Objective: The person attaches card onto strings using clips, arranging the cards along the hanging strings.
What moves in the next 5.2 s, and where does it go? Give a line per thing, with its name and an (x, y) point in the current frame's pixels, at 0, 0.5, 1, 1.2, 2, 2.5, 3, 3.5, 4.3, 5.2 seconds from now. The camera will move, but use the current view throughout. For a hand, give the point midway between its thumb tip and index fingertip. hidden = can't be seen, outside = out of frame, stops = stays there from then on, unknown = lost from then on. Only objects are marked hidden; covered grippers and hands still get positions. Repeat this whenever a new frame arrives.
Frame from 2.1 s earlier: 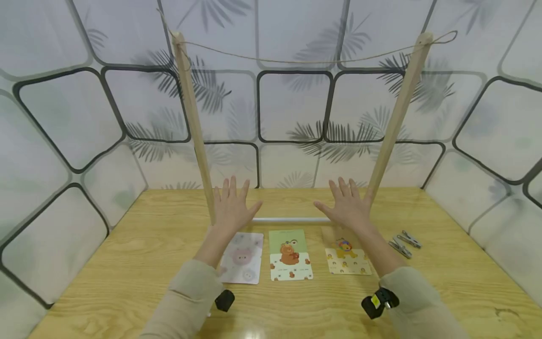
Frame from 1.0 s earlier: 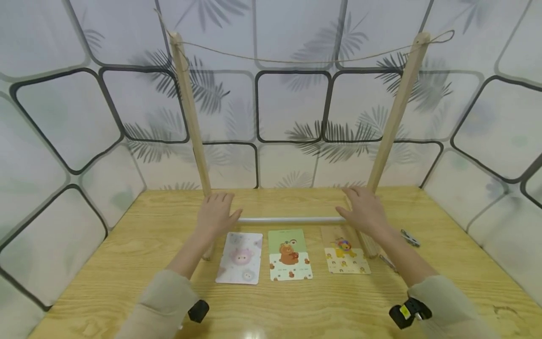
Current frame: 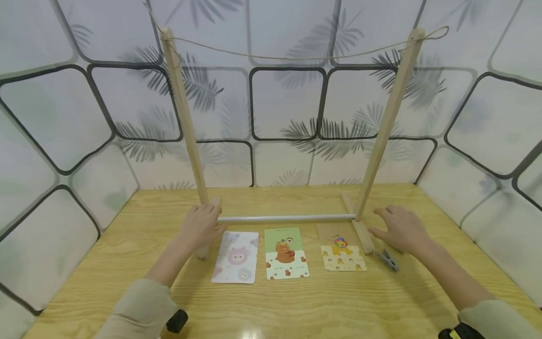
pink cartoon card: (236, 257) (236, 257) (236, 257) (236, 257) (237, 257) (236, 251) (236, 245) (236, 244) (235, 234) (231, 215)
gray clothes clip: hidden hidden (390, 236) (389, 236) (387, 239) (387, 234) (388, 228) (389, 223) (382, 217) (364, 208)
left hand: (223, 219) (228, 226) (232, 232) (233, 234) (234, 234) (227, 226) (225, 221) (223, 218) (220, 210) (216, 200)
right hand: (372, 221) (386, 231) (389, 239) (388, 239) (388, 242) (386, 239) (386, 231) (385, 224) (378, 217) (359, 208)

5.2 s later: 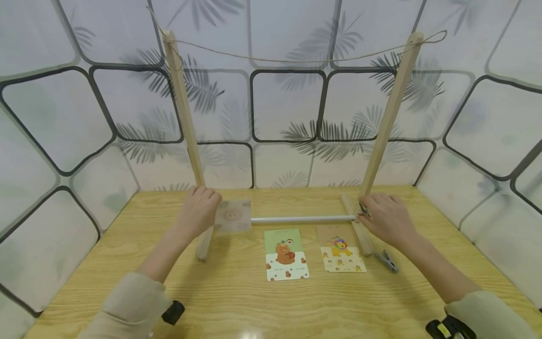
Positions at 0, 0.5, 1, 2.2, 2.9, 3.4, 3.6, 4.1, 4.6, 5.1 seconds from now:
pink cartoon card: (232, 217) (232, 207) (230, 205) (238, 185) (237, 178) (236, 172) (234, 169) (232, 162) (233, 159) (234, 156)
gray clothes clip: (364, 209) (358, 204) (347, 194) (330, 179) (327, 172) (321, 164) (318, 160) (307, 152) (301, 146) (296, 138)
left hand: (216, 201) (215, 192) (215, 185) (219, 172) (219, 165) (216, 157) (217, 153) (214, 146) (215, 142) (215, 139)
right hand: (359, 209) (353, 204) (343, 193) (327, 180) (324, 172) (318, 163) (315, 159) (304, 150) (299, 145) (295, 137)

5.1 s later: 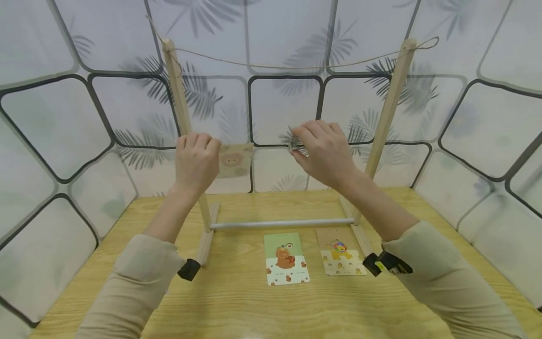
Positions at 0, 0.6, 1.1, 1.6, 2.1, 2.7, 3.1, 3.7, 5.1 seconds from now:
pink cartoon card: (233, 161) (229, 155) (228, 150) (226, 142) (227, 135) (225, 127) (223, 120) (225, 116) (228, 106)
gray clothes clip: (294, 142) (286, 126) (284, 115) (277, 98) (265, 90) (253, 75) (254, 72) (253, 70) (240, 71)
left hand: (214, 144) (210, 138) (208, 132) (207, 122) (207, 116) (206, 105) (204, 99) (206, 94) (208, 85)
right hand: (293, 142) (283, 122) (281, 111) (276, 95) (265, 90) (253, 72) (253, 70) (251, 69) (239, 73)

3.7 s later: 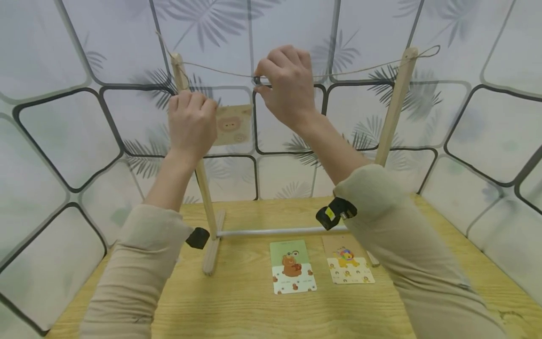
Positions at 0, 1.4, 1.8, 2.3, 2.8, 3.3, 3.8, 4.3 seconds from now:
pink cartoon card: (231, 125) (233, 116) (232, 109) (234, 103) (234, 94) (239, 116) (240, 122) (240, 121)
gray clothes clip: (258, 81) (246, 82) (244, 82) (243, 83) (241, 80) stops
left hand: (213, 104) (215, 96) (213, 88) (216, 84) (220, 81) (222, 80) (228, 84) (230, 95)
right hand: (256, 80) (245, 83) (244, 83) (244, 84) (241, 80) (238, 77) (246, 85) (265, 98)

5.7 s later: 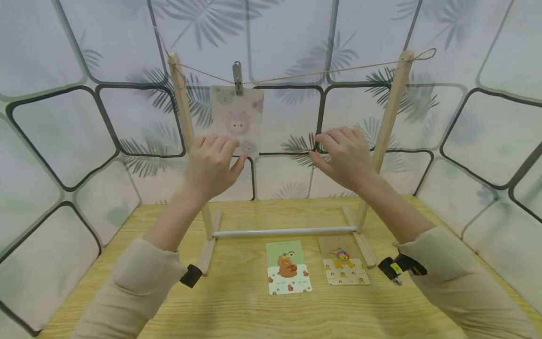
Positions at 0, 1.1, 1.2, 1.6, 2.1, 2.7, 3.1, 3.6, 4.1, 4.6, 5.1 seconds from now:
left hand: (241, 151) (258, 203) (258, 206) (260, 219) (260, 229) (265, 237) (269, 242) (272, 247) (274, 250) (274, 248) (273, 245)
right hand: (313, 146) (352, 195) (356, 198) (373, 205) (391, 217) (399, 227) (397, 238) (396, 242) stops

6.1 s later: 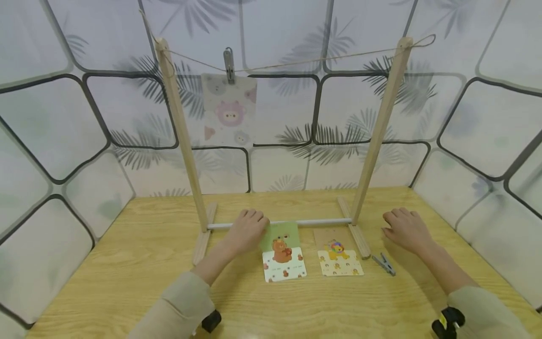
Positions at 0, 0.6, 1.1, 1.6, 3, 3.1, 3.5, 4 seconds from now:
green and white bear card: (283, 251) (283, 247) (281, 239) (281, 232) (288, 202) (289, 199) (294, 188) (290, 175)
gray clothes clip: hidden hidden hidden hidden (365, 206) (364, 205) (357, 200) (352, 194)
left hand: (265, 227) (267, 219) (266, 213) (265, 209) (271, 183) (270, 181) (275, 170) (270, 157)
right hand: (385, 224) (378, 220) (374, 217) (370, 214) (362, 203) (361, 202) (353, 198) (348, 192)

